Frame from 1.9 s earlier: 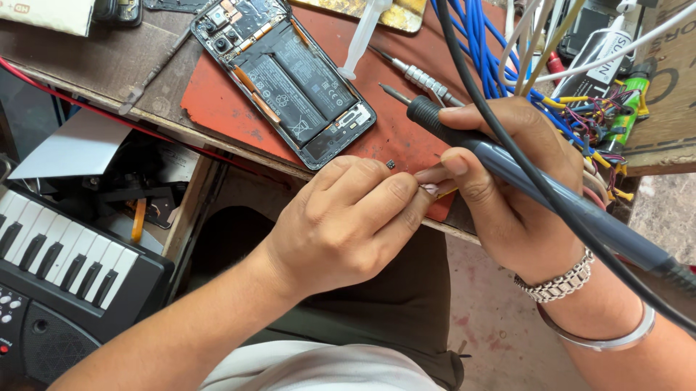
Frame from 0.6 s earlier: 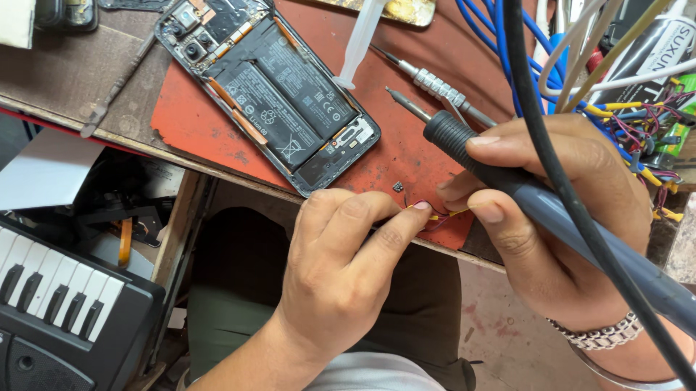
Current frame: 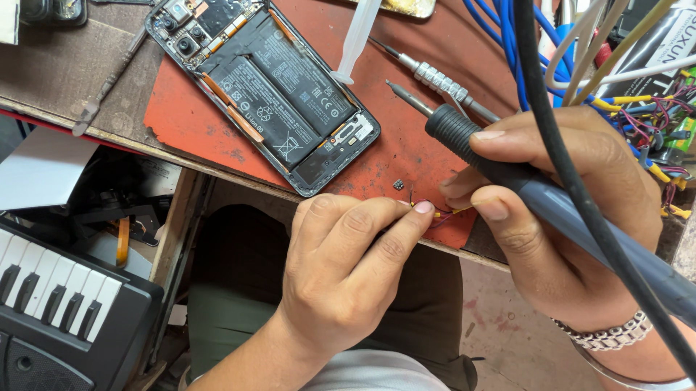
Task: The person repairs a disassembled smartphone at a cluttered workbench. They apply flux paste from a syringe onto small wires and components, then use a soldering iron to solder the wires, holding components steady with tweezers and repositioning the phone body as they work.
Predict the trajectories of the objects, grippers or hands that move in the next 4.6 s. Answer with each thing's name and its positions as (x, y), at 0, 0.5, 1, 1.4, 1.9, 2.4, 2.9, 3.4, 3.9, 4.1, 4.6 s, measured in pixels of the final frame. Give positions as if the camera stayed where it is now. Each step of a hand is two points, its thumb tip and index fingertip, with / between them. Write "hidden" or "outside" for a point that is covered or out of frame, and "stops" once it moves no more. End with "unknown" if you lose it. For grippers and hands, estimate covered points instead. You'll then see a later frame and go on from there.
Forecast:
blue-grey soldering iron: (549, 199) (547, 198) (544, 197) (548, 209) (580, 235) (596, 262) (612, 254) (616, 254) (600, 252) stops
left hand: (406, 237)/(422, 207) (407, 241)/(417, 209) (412, 225)/(418, 209) (409, 222)/(418, 207) (415, 213)/(417, 206) (407, 218)/(415, 205) (411, 215)/(415, 207) (404, 219)/(416, 205) stops
right hand: (482, 185)/(495, 133) (480, 186)/(494, 133) (476, 183)/(492, 132) (478, 185)/(490, 135) (484, 207)/(527, 164) (490, 218)/(520, 186) (488, 222)/(515, 181) (495, 225)/(510, 188) (483, 216)/(499, 184) (485, 214)/(498, 183) (481, 214)/(494, 183)

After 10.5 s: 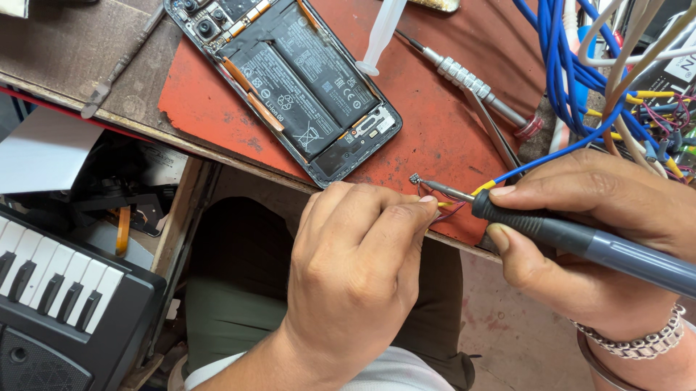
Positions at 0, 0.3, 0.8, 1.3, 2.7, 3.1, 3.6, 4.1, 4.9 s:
blue-grey soldering iron: (613, 251) (612, 252) (611, 251) (610, 252) (633, 251) (650, 257) (666, 265) (608, 287) (615, 284)
thin wire lead with yellow sleeves: (445, 204) (445, 203) (444, 203) (443, 202) (444, 203) (444, 202) (447, 203) (462, 218) (471, 226)
tiny square connector: (414, 178) (414, 178) (414, 178) (414, 178) (414, 178) (414, 178) (414, 178) (432, 183) (459, 183)
left hand: (427, 210)/(428, 200) (424, 212)/(426, 202) (424, 212)/(424, 206) (423, 212)/(424, 205) (419, 212)/(422, 205) (421, 211)/(422, 205) (428, 212)/(426, 205) (427, 224)/(445, 210) (451, 223)/(438, 189)
right hand: (496, 219)/(509, 185) (497, 223)/(508, 187) (498, 224)/(506, 188) (499, 224)/(507, 187) (512, 226)/(524, 185) (525, 221)/(542, 184) (531, 223)/(559, 184) (495, 222)/(516, 186) (490, 233)/(550, 185)

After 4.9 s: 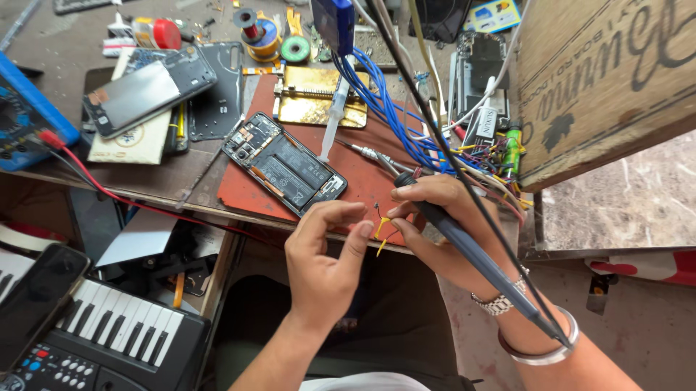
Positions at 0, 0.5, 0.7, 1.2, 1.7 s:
blue-grey soldering iron: (459, 236) (465, 254) (460, 256) (450, 258) (451, 252)
left hand: (371, 221)/(363, 207) (368, 211)/(367, 213) (367, 210)/(369, 217) (368, 213)/(369, 219) (375, 218)/(373, 225)
right hand: (402, 229)/(404, 190) (399, 230)/(399, 195) (387, 236)/(401, 198) (385, 223)/(400, 193) (391, 216)/(407, 187)

